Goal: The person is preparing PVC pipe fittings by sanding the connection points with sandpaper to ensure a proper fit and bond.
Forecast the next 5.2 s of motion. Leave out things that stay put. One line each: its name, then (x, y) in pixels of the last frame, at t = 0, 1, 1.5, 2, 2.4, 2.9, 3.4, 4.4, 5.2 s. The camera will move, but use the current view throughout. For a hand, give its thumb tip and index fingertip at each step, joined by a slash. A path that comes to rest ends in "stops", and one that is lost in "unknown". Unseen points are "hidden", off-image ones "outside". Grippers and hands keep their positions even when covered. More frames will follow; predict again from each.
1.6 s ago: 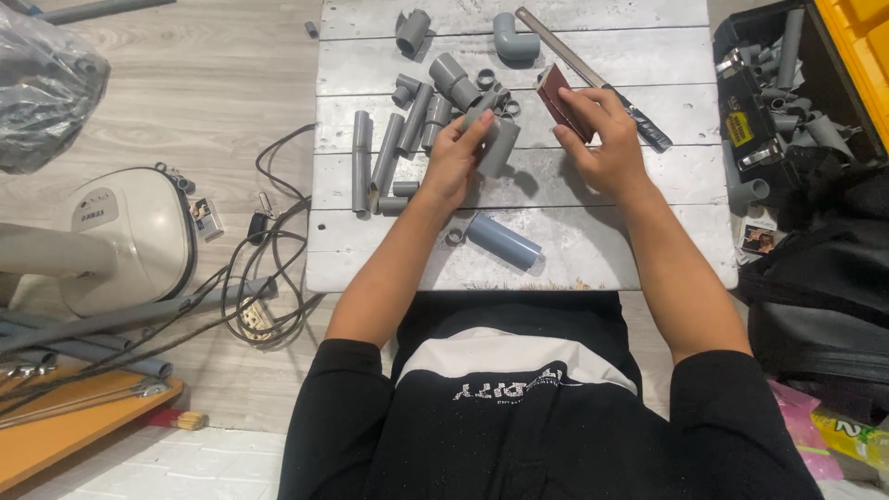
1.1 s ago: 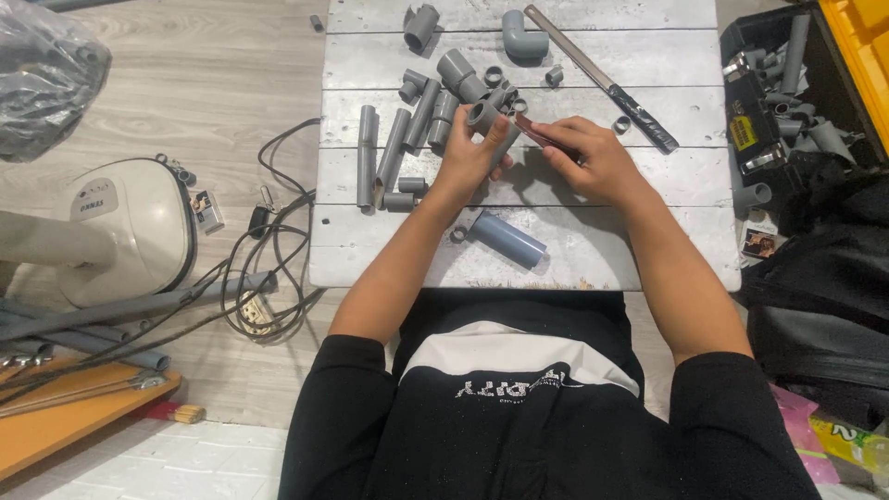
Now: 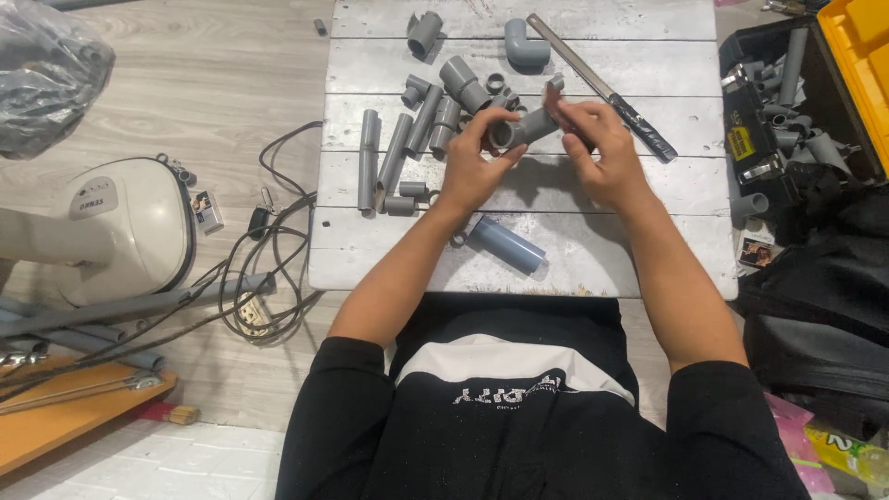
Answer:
gray PVC tee fitting: (522, 131) (508, 126) (518, 146) (508, 142) (509, 139) (497, 129) (504, 131) (514, 138) (513, 140)
folded reddish-brown sandpaper: (564, 111) (577, 111) (547, 125) (546, 124) (550, 119) (562, 120) (562, 117) (578, 102) (578, 107)
left hand: (522, 154)/(514, 119) (515, 134)/(493, 104) (521, 144)/(507, 112) (517, 131)/(494, 115) (515, 129)/(494, 115) (490, 123)/(482, 104) (480, 112)/(492, 117) (510, 130)/(517, 124) (519, 136)/(514, 120)
right hand: (565, 140)/(558, 107) (575, 127)/(573, 93) (555, 148)/(543, 114) (547, 148)/(542, 114) (548, 144)/(544, 113) (559, 142)/(558, 102) (553, 140)/(554, 106) (577, 128)/(578, 94) (573, 128)/(573, 95)

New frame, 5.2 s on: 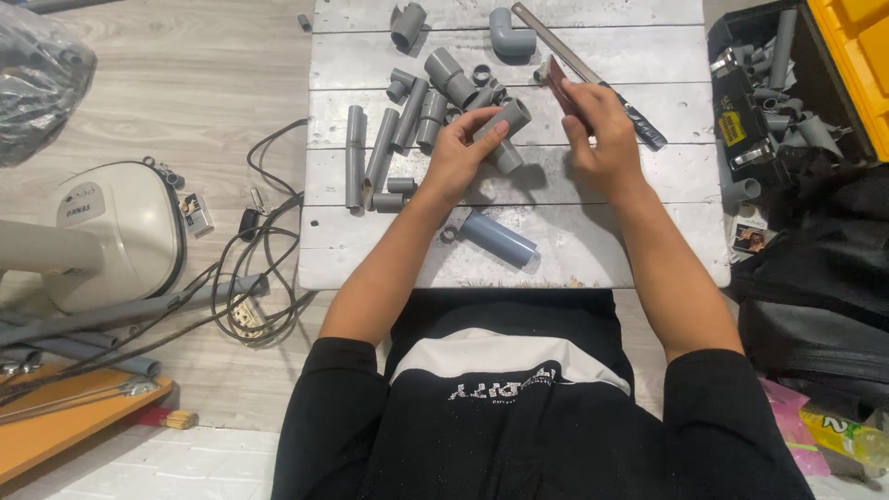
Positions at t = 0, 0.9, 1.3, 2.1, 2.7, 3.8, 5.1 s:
gray PVC tee fitting: (503, 131) (495, 118) (504, 122) (499, 114) (501, 111) (500, 129) (491, 123)
folded reddish-brown sandpaper: (567, 94) (561, 97) (555, 103) (534, 115) (557, 97) (529, 119) (533, 114)
left hand: (508, 126)/(504, 110) (474, 113)/(473, 91) (484, 120)/(481, 109) (484, 115)/(488, 100) (483, 120)/(498, 99) (492, 125)/(503, 108) (497, 135)/(486, 102)
right hand: (562, 116)/(561, 82) (560, 123)/(558, 86) (552, 128)/(550, 92) (533, 139)/(525, 105) (554, 126)/(552, 88) (526, 150)/(520, 112) (537, 142)/(531, 111)

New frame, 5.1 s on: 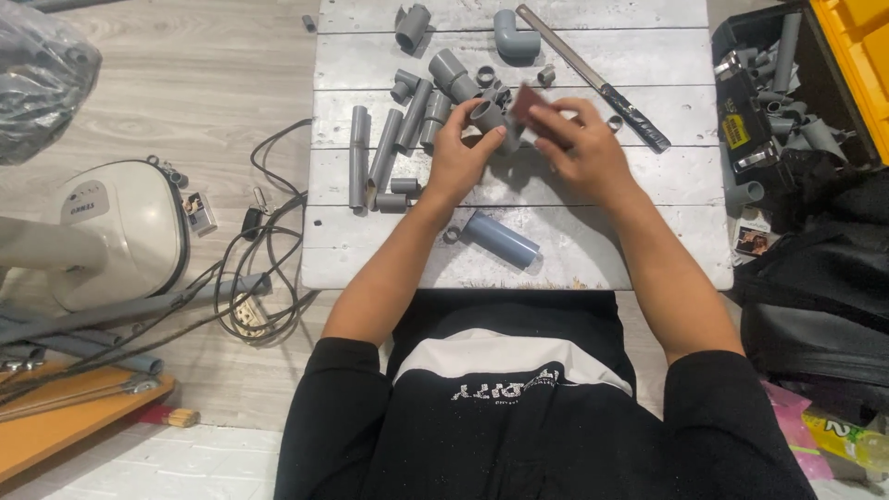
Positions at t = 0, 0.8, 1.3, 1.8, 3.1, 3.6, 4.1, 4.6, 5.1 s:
gray PVC tee fitting: (493, 124) (495, 127) (500, 140) (489, 131) (499, 136) (494, 130) (495, 132) (495, 130) (489, 122)
folded reddish-brown sandpaper: (535, 114) (551, 108) (531, 127) (538, 121) (529, 131) (528, 129) (528, 129) (540, 133) (535, 135)
left hand: (499, 135)/(489, 102) (478, 126)/(477, 98) (495, 116)/(491, 108) (482, 104)/(503, 115) (492, 115)/(498, 102) (482, 116)/(491, 97) (482, 117)/(488, 97) (482, 116)/(484, 89) (468, 110)/(479, 92)
right hand: (539, 142)/(533, 111) (548, 133)/(545, 95) (522, 155)/(524, 113) (526, 150)/(541, 95) (527, 158)/(524, 121) (528, 158)/(518, 125) (528, 156)/(519, 124) (538, 156)/(531, 118) (529, 167)/(534, 112)

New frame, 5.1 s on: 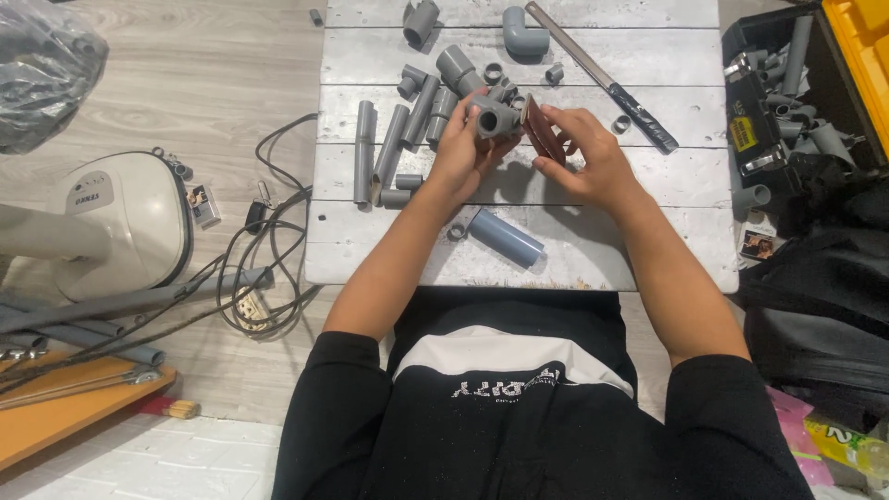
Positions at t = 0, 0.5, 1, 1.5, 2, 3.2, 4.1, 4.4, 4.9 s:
gray PVC tee fitting: (496, 118) (514, 109) (492, 80) (487, 84) (486, 95) (505, 119) stops
folded reddish-brown sandpaper: (543, 132) (561, 109) (547, 112) (563, 105) (550, 121) (545, 113) (548, 117) (558, 113) (573, 111)
left hand: (476, 106)/(487, 88) (494, 117)/(507, 115) (474, 93)/(477, 73) (476, 93)/(472, 71) (475, 102)/(473, 83) (511, 115)/(503, 94) stops
right hand: (536, 165)/(542, 109) (553, 137)/(557, 90) (536, 140)/(550, 95) (553, 129)/(574, 80) (543, 149)/(562, 99) (533, 149)/(554, 87) (542, 150)/(548, 95) (546, 143)/(562, 85) (564, 126)/(580, 85)

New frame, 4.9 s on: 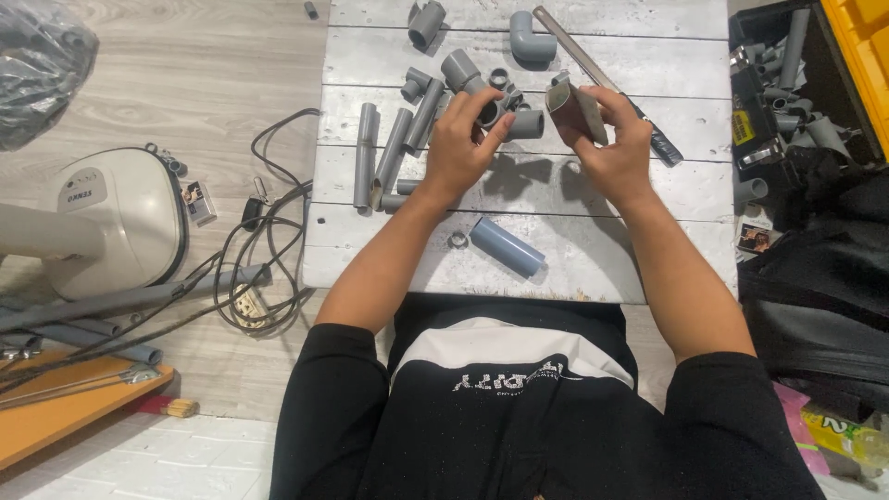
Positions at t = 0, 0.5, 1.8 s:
folded reddish-brown sandpaper: (575, 115) (574, 114) (598, 109)
right hand: (566, 130)/(582, 90) (567, 130)/(580, 96) (593, 107)/(594, 87)

